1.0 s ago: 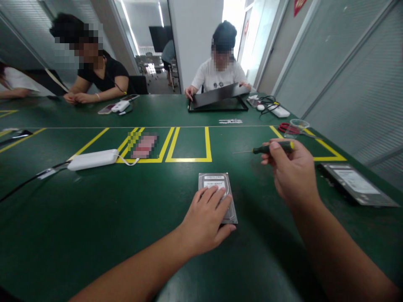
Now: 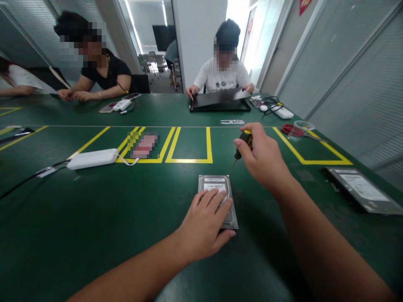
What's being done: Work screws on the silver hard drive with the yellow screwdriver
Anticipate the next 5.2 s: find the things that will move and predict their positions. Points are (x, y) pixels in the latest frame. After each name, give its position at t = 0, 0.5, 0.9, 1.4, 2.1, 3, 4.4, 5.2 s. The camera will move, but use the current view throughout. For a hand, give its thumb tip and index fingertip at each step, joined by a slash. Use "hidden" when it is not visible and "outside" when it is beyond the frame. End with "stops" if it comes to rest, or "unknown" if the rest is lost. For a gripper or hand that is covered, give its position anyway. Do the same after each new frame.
yellow and black screwdriver: (240, 151) (237, 153) (237, 154) (237, 154) (235, 155) stops
right hand: (237, 141)/(239, 132) (234, 142)/(235, 137) (234, 143)/(235, 138) (235, 143)/(236, 138) (232, 144)/(231, 141) (237, 144)/(237, 140) stops

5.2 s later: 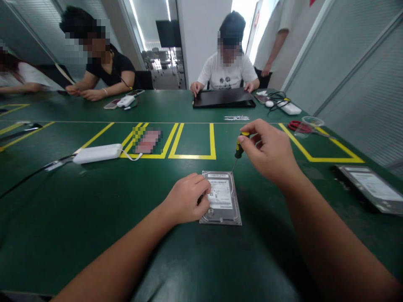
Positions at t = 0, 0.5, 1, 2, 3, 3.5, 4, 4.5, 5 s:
left hand: (205, 197)/(208, 196) (203, 195)/(205, 197) (204, 193)/(201, 196) (204, 193)/(201, 196) (206, 192)/(199, 193) (204, 192)/(197, 196) (204, 192)/(197, 196) (204, 189)/(197, 195) (201, 189)/(196, 195)

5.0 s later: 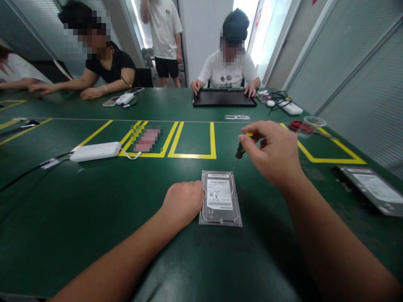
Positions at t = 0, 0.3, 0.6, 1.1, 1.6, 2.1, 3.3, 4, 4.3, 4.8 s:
right hand: (243, 137)/(242, 135) (243, 137)/(243, 134) (241, 137)/(244, 133) (246, 137)/(243, 134) (246, 137)/(242, 134) (245, 137)/(242, 134) (248, 138)/(242, 132) (245, 137)/(242, 133) (245, 138)/(244, 126) (244, 138)/(243, 131)

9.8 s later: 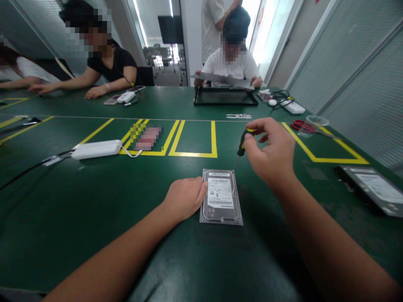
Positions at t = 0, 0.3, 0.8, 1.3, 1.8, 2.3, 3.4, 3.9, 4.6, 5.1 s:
right hand: (247, 137)/(247, 130) (242, 136)/(246, 131) (248, 135)/(246, 130) (250, 136)/(247, 129) (247, 135)/(248, 129) (244, 135)/(247, 130) (244, 136)/(245, 128) (239, 136)/(245, 130) (247, 135)/(245, 129) (245, 135)/(244, 130)

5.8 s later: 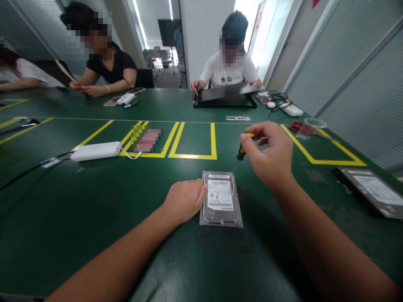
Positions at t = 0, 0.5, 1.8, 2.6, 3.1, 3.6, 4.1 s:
yellow and black screwdriver: (242, 153) (241, 153) (241, 143) (225, 158) (250, 169) (248, 170) (246, 171)
left hand: (207, 185)/(200, 193) (207, 185)/(199, 193) (206, 185)/(199, 192) (206, 186)/(199, 192) (203, 186)/(198, 195) (197, 204)/(198, 200) (196, 199)/(196, 201)
right hand: (245, 137)/(247, 135) (242, 139)/(245, 135) (232, 142)/(242, 148) (224, 170)/(223, 170) (248, 178)/(245, 177) (248, 179)/(243, 178) (246, 181)/(241, 179)

